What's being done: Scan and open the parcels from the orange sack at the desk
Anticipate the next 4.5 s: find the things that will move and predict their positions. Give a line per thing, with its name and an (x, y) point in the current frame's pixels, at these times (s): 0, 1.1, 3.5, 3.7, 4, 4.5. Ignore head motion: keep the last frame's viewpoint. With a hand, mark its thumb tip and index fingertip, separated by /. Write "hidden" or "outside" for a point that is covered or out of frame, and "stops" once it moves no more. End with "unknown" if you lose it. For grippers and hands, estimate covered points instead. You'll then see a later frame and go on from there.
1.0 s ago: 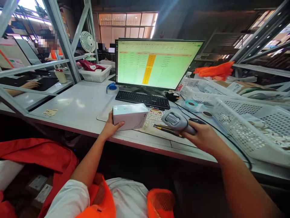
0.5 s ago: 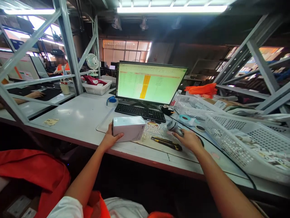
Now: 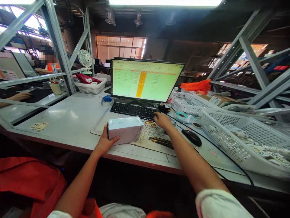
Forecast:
white product box: (125, 130) outside hidden hidden hidden hidden
grey barcode scanner: (174, 124) (174, 124) hidden hidden hidden (170, 135)
brown cardboard box: hidden hidden hidden hidden outside (93, 124)
left hand: (119, 137)/(110, 123) (114, 134)/(111, 127) unknown
right hand: (157, 117)/(157, 113) outside unknown

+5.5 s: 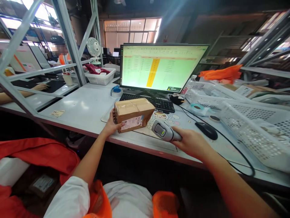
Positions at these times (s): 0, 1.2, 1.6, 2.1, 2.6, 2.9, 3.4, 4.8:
grey barcode scanner: (166, 132) (191, 130) stops
brown cardboard box: (134, 114) (134, 114) (134, 114) (119, 109) (122, 113) (122, 113) (121, 108) (138, 123)
yellow and black utility knife: (168, 131) (168, 131) (168, 131) (165, 127) (143, 112) (139, 112) (151, 118) (150, 104)
left hand: (124, 123)/(115, 108) (125, 124)/(115, 108) (126, 126)/(115, 107) (117, 121)/(115, 101) (120, 123)/(124, 103) (120, 123)/(124, 103) (118, 119)/(113, 98) (126, 133)/(119, 112)
right hand: (171, 139)/(169, 131) (156, 108)/(159, 106) (158, 119)/(158, 116) (160, 128)/(162, 125) (141, 115)/(139, 106) (141, 116)/(139, 106) (150, 120)/(147, 112) (153, 105)/(145, 101)

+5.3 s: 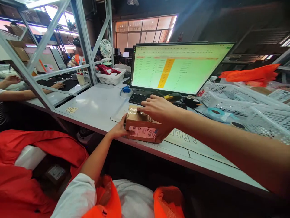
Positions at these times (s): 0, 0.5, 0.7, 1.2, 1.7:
brown cardboard box: (146, 125) (141, 121) (146, 120) (144, 122) (142, 122)
yellow and black utility knife: (170, 97) (184, 129) (171, 129) (175, 130) hidden
left hand: (135, 135)/(129, 112) (131, 120)/(122, 101) (147, 124)/(143, 112) (143, 119)/(143, 115) (147, 120)/(145, 108)
right hand: (145, 113)/(140, 113) (182, 129)/(178, 126) (171, 130)/(169, 126) (142, 108)/(142, 107) (141, 101)/(151, 109)

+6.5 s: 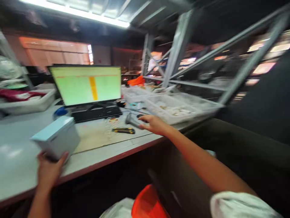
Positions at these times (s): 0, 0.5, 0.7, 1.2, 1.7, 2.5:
grey barcode scanner: (134, 121) (129, 119) (129, 118) (123, 132) (129, 117) (135, 121)
white product box: (57, 139) (63, 137) (66, 134) (82, 137) (84, 136) (83, 138)
left hand: (68, 148)/(52, 145) (66, 154)/(50, 148) (64, 153)/(44, 146) (75, 140)/(59, 131) (80, 151)/(68, 143) (79, 151)/(67, 146)
right hand: (138, 125)/(136, 120) (129, 124)/(131, 119) (128, 122)/(131, 121) (128, 138)/(126, 134) (128, 121)/(131, 121) (108, 115)/(108, 111)

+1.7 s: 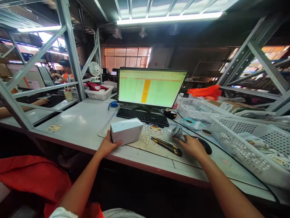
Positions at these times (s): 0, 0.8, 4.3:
grey barcode scanner: (179, 134) (187, 143) (187, 143)
black computer mouse: (204, 145) (204, 145) (197, 141)
left hand: (121, 142)/(114, 130) (120, 141)/(113, 132) (148, 203)/(159, 200)
right hand: (177, 139)/(181, 140) (152, 122)/(153, 118) (193, 140)/(195, 137)

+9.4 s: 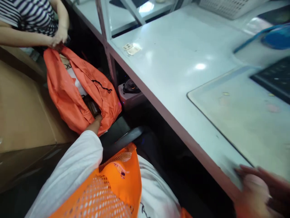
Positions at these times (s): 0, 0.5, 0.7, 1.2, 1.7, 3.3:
flat brown taped parcel: hidden (28, 24) (89, 62) outside outside outside

